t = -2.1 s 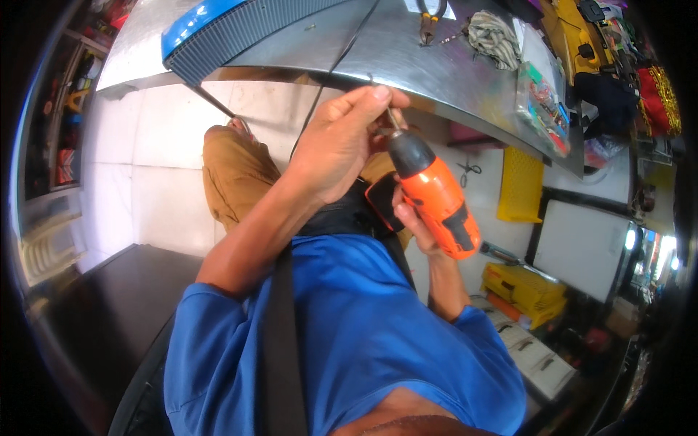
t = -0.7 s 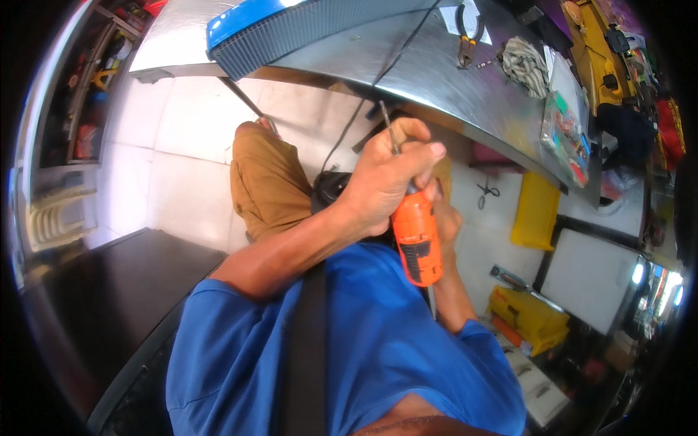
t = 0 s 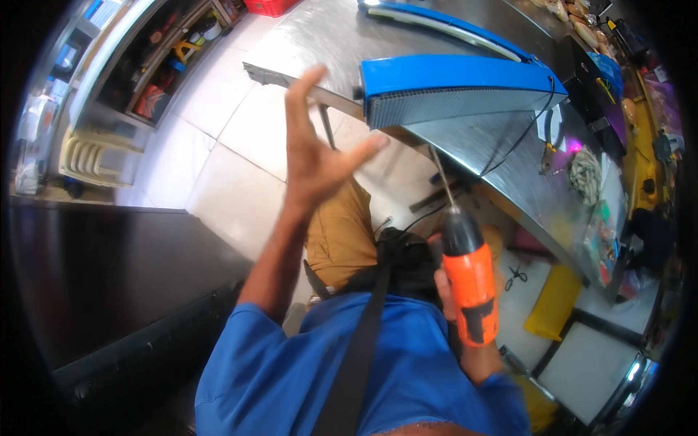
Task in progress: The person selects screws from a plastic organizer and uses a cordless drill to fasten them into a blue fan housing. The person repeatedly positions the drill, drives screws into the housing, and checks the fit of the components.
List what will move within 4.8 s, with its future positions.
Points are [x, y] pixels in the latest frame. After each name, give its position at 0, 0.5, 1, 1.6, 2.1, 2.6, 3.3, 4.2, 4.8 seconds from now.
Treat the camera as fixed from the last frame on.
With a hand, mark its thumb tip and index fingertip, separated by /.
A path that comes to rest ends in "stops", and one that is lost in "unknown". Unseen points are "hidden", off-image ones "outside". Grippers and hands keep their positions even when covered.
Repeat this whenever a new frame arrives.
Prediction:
orange cordless drill: [469, 278] [435, 224] [439, 216] [433, 220] [432, 219] [428, 220] [422, 221] [415, 216] [412, 214]
blue housing with ribbed grey base: [458, 89] [450, 84] [451, 81] [448, 82] [449, 79] [448, 80] [451, 80] [454, 81] [456, 82]
thin twist drill bit: [443, 178] [392, 131] [392, 128] [392, 132] [391, 130] [390, 129] [388, 127] stops
left hand: [391, 152]/[335, 80] [409, 128]/[379, 56] stops
right hand: [441, 263]/[450, 251] [404, 230]/[416, 215] [406, 223]/[417, 213] [402, 226]/[409, 216] [400, 223]/[406, 214] [397, 227]/[404, 216] [400, 225]/[403, 218] [394, 222]/[401, 208] [390, 220]/[401, 198]

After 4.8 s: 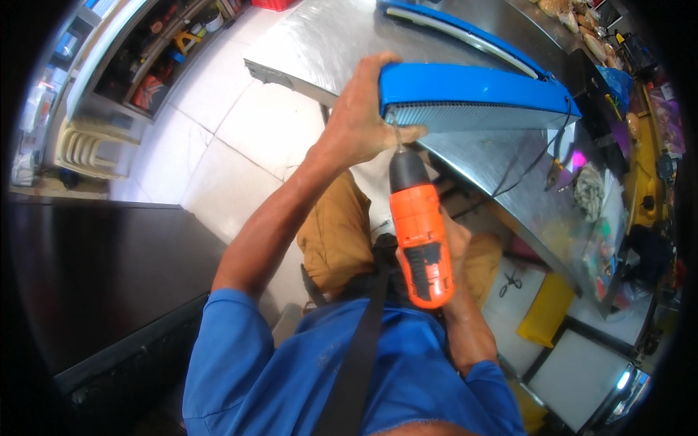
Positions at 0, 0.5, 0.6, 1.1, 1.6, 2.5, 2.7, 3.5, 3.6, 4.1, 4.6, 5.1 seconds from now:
orange cordless drill: [419, 229] [426, 231] [429, 233] [428, 241] [431, 240] [423, 235] [421, 234] [425, 232] [430, 230] [441, 227] [449, 275] [474, 277]
blue housing with ribbed grey base: [478, 97] [482, 100] [485, 103] [485, 105] [487, 104] [488, 106] stops
thin twist drill bit: [397, 132] [405, 136] [409, 137] [411, 142] [414, 141] [409, 137] [409, 137] [408, 135] [410, 135] [413, 137] [416, 174] [444, 185]
left hand: [424, 135]/[397, 59] [424, 138]/[400, 63] [424, 139]/[403, 64] [419, 137]/[404, 67] [421, 139]/[404, 66] [422, 136]/[406, 66] [425, 139]/[406, 66] [423, 138]/[406, 65] [424, 139]/[407, 65] [425, 140]/[408, 65] [424, 138]/[402, 54] [406, 160]/[403, 110]
right hand: [396, 233]/[408, 212] [408, 235]/[414, 225] [409, 236]/[416, 226] [414, 236]/[417, 229] [412, 237]/[415, 230] [395, 243]/[414, 222] [400, 238]/[413, 220] [401, 240]/[413, 221] [404, 236]/[416, 218] [420, 231]/[422, 217] [418, 272]/[430, 253] [440, 283]/[449, 268]

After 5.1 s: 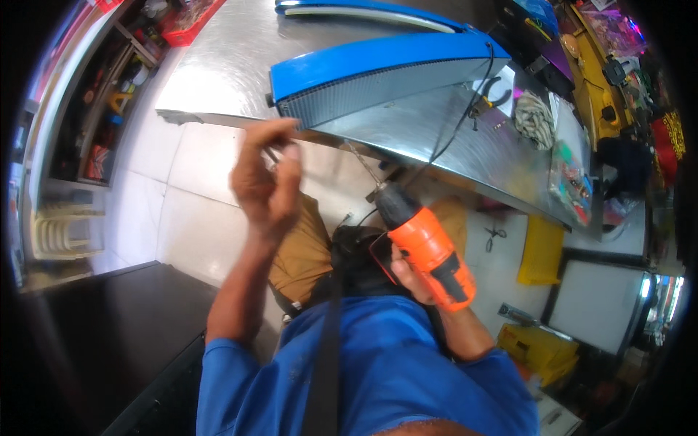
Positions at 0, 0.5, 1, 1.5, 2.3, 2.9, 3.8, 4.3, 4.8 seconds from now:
orange cordless drill: [425, 245] [446, 271] [460, 265] [477, 263] [490, 264] [493, 264] [470, 263] stops
thin twist drill bit: [363, 163] [375, 172] [446, 176] [515, 140] stops
silver screwdriver bit: hidden [507, 126] [507, 126] [509, 147] [511, 188] [468, 189] [475, 192] [471, 196] [453, 190]
left hand: [303, 153]/[288, 107] [430, 170]/[461, 175] [462, 201]/[461, 188] [508, 129]/[499, 118] [501, 176]/[505, 183] [467, 171]/[468, 192] [467, 170]/[478, 180] [465, 176]/[470, 199] [471, 216]/[445, 190]
right hand: [390, 262]/[396, 244] [402, 265]/[421, 228] [451, 250]/[484, 221] [462, 262]/[483, 242] [464, 264]/[470, 258] [462, 264]/[467, 254] [443, 261]/[452, 251] [442, 255]/[451, 250] [450, 263]/[460, 251]

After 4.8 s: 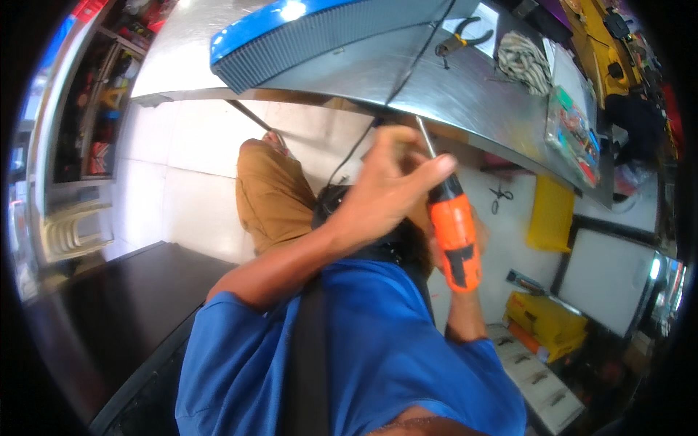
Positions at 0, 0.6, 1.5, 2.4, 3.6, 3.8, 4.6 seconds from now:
orange cordless drill: [453, 226] [423, 229] [446, 214] [441, 206] [364, 169] [363, 171] [330, 153]
silver screwdriver bit: [426, 137] [414, 139] [392, 143] [375, 128] [271, 102] [275, 98] [243, 84]
small metal screw: [338, 51] [338, 51] hidden hidden [239, 88] [243, 83] [238, 69]
left hand: [437, 162]/[409, 135] [392, 195]/[393, 176] [346, 63]/[345, 60] [305, 97]/[307, 90] [241, 93]/[250, 85] [242, 88]/[253, 80] [240, 78]/[257, 73]
right hand: [432, 221]/[442, 207] [399, 241]/[407, 221] [417, 223]/[425, 221] [405, 217]/[411, 208] [331, 194]/[336, 174] [327, 191]/[334, 175] [299, 172]/[305, 157]

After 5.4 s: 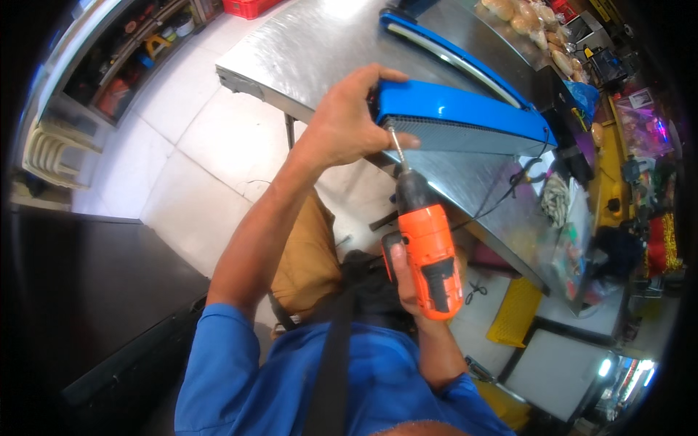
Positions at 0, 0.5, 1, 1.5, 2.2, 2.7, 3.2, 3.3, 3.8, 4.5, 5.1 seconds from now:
orange cordless drill: [426, 244] [431, 239] [426, 235] [439, 238] [444, 237] [445, 236] [445, 237] stops
silver screwdriver bit: [397, 147] [397, 146] [395, 142] [408, 146] stops
small metal screw: [389, 124] [388, 124] [387, 120] [399, 125] [401, 124] [402, 123] stops
right hand: [393, 248]/[406, 236] [398, 244]/[413, 231] [396, 242]/[413, 224] [405, 241]/[415, 229] [411, 237]/[417, 225] [413, 238]/[419, 225] [410, 238]/[419, 224] [410, 239]/[420, 223] [409, 239]/[423, 225] [409, 235]/[422, 220] [418, 234]/[421, 227]

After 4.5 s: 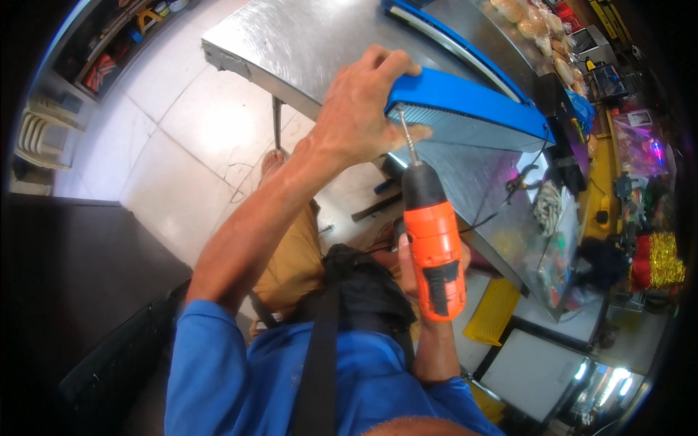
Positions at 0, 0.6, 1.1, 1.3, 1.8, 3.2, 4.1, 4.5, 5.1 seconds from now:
orange cordless drill: [433, 242] [431, 239] [433, 238] [432, 238] [434, 238] [537, 260] [508, 210] [515, 206] [502, 233]
blue housing with ribbed grey base: [471, 112] [471, 111] [472, 108] [472, 107] [470, 107] [466, 111] [460, 103] [473, 111] [450, 114]
left hand: [423, 135]/[412, 74] [425, 132]/[412, 73] [424, 128]/[414, 74] [424, 127]/[412, 72] [423, 128]/[412, 72] [384, 126]/[394, 53] [468, 124]/[458, 78] [383, 103]/[401, 42] [387, 154]/[394, 64]
right hand: [398, 237]/[414, 222] [408, 235]/[412, 229] [406, 233]/[418, 227] [404, 234]/[417, 223] [400, 239]/[419, 223] [522, 269]/[537, 258] [510, 235]/[525, 206] [512, 231]/[531, 199] [441, 148]/[459, 68]

